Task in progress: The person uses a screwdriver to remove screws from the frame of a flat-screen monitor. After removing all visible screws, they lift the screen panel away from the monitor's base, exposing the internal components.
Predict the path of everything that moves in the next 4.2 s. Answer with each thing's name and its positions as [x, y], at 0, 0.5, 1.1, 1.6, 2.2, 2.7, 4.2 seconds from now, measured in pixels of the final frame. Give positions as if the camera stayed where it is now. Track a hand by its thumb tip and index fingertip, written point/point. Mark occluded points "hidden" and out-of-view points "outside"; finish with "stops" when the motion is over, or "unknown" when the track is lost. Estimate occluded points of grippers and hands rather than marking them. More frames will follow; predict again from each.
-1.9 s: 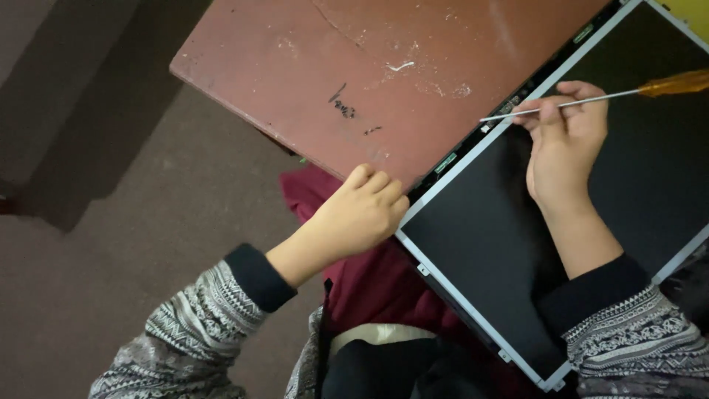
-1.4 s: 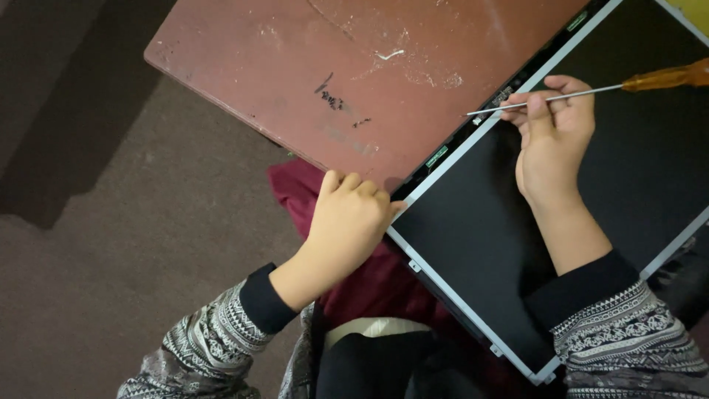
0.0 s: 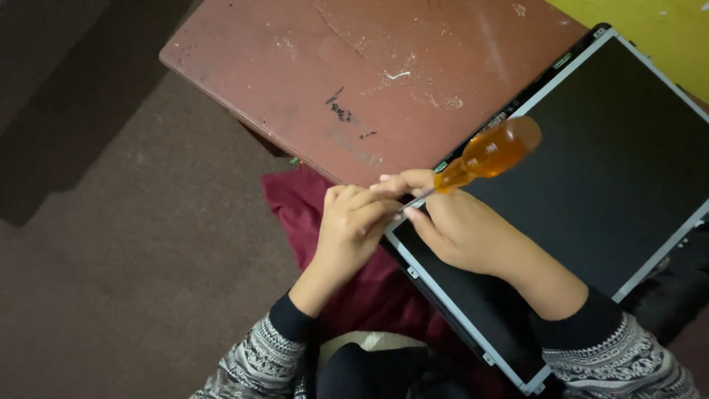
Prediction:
orange-handled screwdriver: [456, 174] [478, 168] [566, 145] [547, 142] [628, 108] [626, 134] [476, 183]
flat-screen monitor: [587, 211] [587, 211] [587, 211] [587, 211] [592, 208] [570, 242] [585, 248]
left hand: [397, 215]/[399, 212] [393, 223]/[391, 209] [361, 154]/[361, 147] [357, 140]/[368, 133] [422, 215]/[420, 173] [460, 349]/[470, 328] [360, 170]/[372, 141]
right hand: [413, 206]/[399, 186] [405, 201]/[406, 202] [476, 156]/[468, 162] [458, 165]/[455, 170] [651, 103]/[637, 113] [539, 150]/[531, 155] [412, 191]/[401, 204]

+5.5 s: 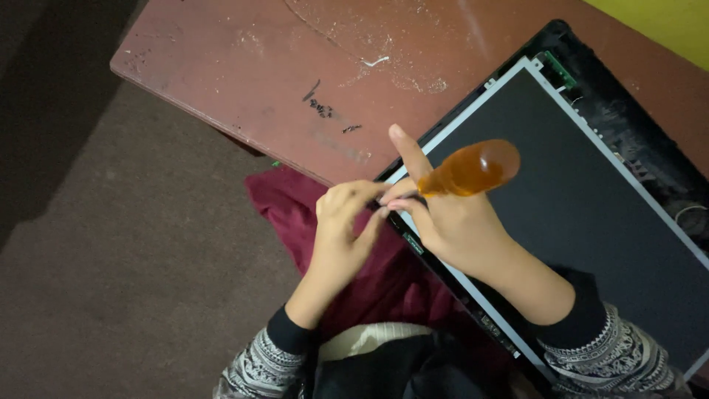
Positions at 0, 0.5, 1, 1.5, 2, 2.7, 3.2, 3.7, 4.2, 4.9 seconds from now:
orange-handled screwdriver: [445, 178] [427, 201] [468, 157] [581, 136] [557, 109] [531, 110] [516, 212] [519, 223] [516, 225] [485, 191]
flat-screen monitor: [576, 231] [576, 231] [576, 231] [576, 231] [576, 231] [559, 211] [542, 222] [546, 229] stops
left hand: [388, 207]/[391, 192] [394, 224]/[369, 199] [393, 205]/[384, 203] [380, 172]/[358, 173] [361, 119]/[350, 118] [384, 219]/[377, 194] [372, 249]/[364, 233] [376, 247]/[367, 232] [378, 245]/[368, 227] [433, 179]/[477, 167]
right hand: [394, 198]/[396, 137] [389, 213]/[382, 213] [390, 190]/[392, 185] [454, 152]/[464, 156] [459, 141]/[467, 140] [442, 160]/[444, 160] [420, 214]/[417, 212] [424, 206]/[418, 209] [420, 208]/[417, 208] [438, 200]/[457, 203]

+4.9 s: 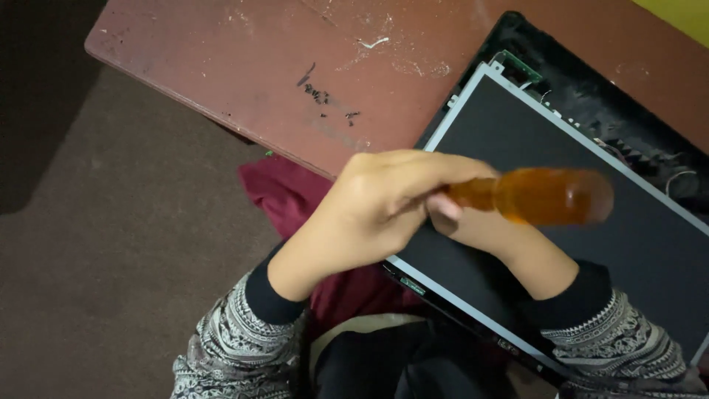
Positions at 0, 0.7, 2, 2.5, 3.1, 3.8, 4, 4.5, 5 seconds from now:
orange-handled screwdriver: [493, 194] [472, 187] hidden [482, 177] [449, 230] [472, 210] [479, 198] [446, 207] [493, 131]
left hand: [438, 186]/[490, 177] [451, 221]/[523, 125] [460, 232]/[479, 194] [446, 187]/[416, 199] [426, 215]/[398, 199] [437, 221]/[413, 200] [408, 208]/[423, 195] [418, 219]/[389, 185] [395, 202]/[394, 198]
right hand: [441, 198]/[461, 202] [415, 192]/[410, 183] [609, 258]/[497, 277] [480, 241]/[498, 127] [495, 316]/[453, 233] [414, 218]/[421, 210] [442, 200]/[437, 201] [418, 197]/[407, 202] [416, 185]/[414, 178]

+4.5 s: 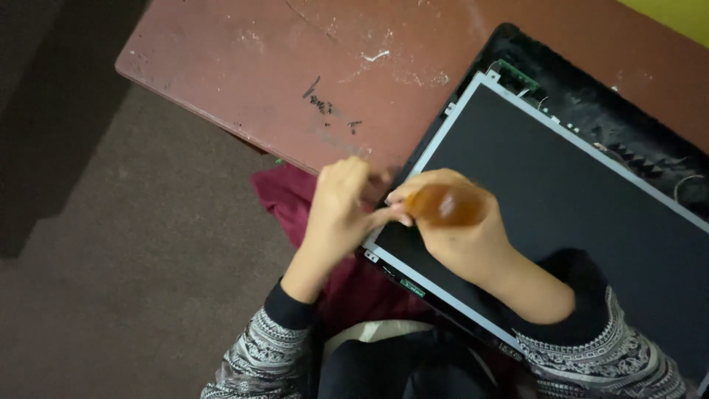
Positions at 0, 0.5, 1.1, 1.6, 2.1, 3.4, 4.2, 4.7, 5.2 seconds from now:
orange-handled screwdriver: [434, 204] [480, 132] [519, 151] [612, 135] [582, 113] [561, 109] [552, 116] [590, 100] [576, 94]
left hand: [413, 218]/[384, 186] [391, 202]/[390, 199] [397, 193]/[389, 195] [394, 191]/[392, 199] [424, 206]/[380, 219] [404, 232]/[372, 210] [383, 202]/[383, 217] [339, 124]/[348, 125] [383, 217]/[368, 169]
right hand: [408, 194]/[397, 199] [409, 185]/[407, 178] [412, 190]/[415, 180] [492, 138]/[508, 139] [497, 121]/[516, 121] [489, 119]/[506, 118] [493, 120]/[509, 121] [492, 119]/[506, 120] [479, 124]/[492, 123]

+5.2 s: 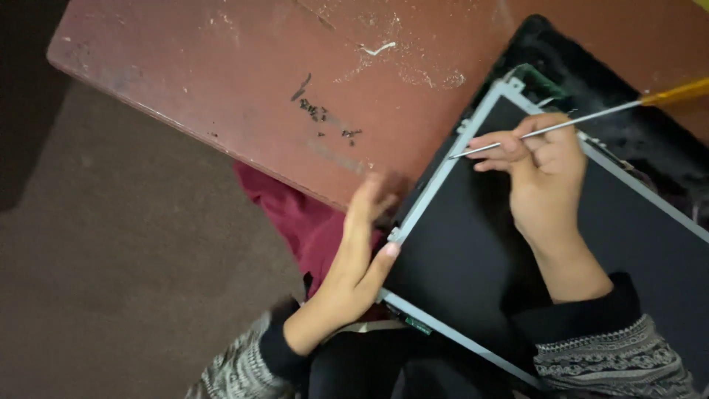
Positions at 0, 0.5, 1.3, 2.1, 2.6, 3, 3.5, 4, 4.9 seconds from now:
orange-handled screwdriver: [631, 105] [595, 198] [572, 189] [517, 174] [517, 157] [499, 164] [517, 190] [507, 162] [499, 224]
flat-screen monitor: [565, 242] [578, 247] stops
left hand: [393, 244]/[374, 183] [415, 360]/[386, 296] [414, 354]/[378, 290] [519, 223]/[583, 161] [548, 310]/[533, 143] [441, 199]/[466, 212] [461, 218]/[450, 223] [466, 229]/[472, 195] [455, 236]/[458, 230]
right hand: [505, 131]/[521, 131] [460, 208]/[467, 210] [447, 195]/[452, 200] [443, 208]/[419, 205] [413, 207]/[400, 208] [405, 221]/[415, 217] [436, 205]/[421, 208] [428, 199]/[416, 207] [440, 214]/[449, 224]

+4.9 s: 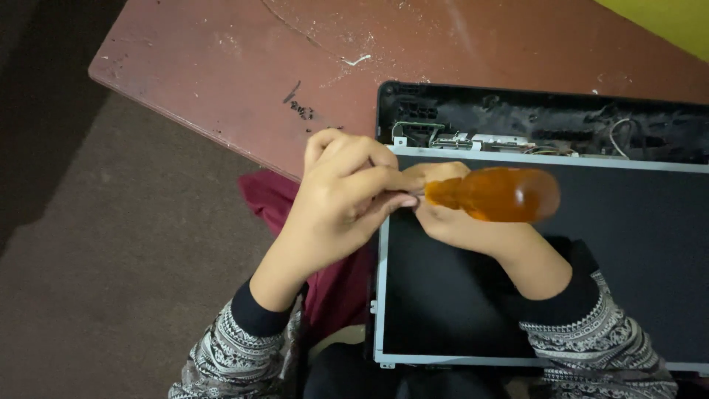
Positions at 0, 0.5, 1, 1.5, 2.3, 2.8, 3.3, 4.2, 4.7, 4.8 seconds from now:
orange-handled screwdriver: [460, 193] [477, 88] [523, 72] [596, 81] [538, 108] [513, 117] [438, 108] [464, 70] [499, 65] [509, 58]
left hand: [415, 193]/[416, 186] [379, 201]/[379, 192] [329, 152]/[332, 152] [333, 138]/[328, 136] [337, 132]/[330, 117] [500, 87]/[545, 61] [492, 146]/[426, 80] [430, 96]/[438, 106] [399, 126]/[380, 120] [401, 142]/[396, 127]
right hand: [416, 197]/[424, 204] [396, 169]/[388, 174] [436, 135]/[424, 139] [471, 103]/[464, 115] [429, 127]/[426, 134] [435, 141]/[433, 145] [410, 144]/[406, 152] [434, 134]/[430, 137] [436, 132]/[412, 87] [433, 129]/[414, 109]

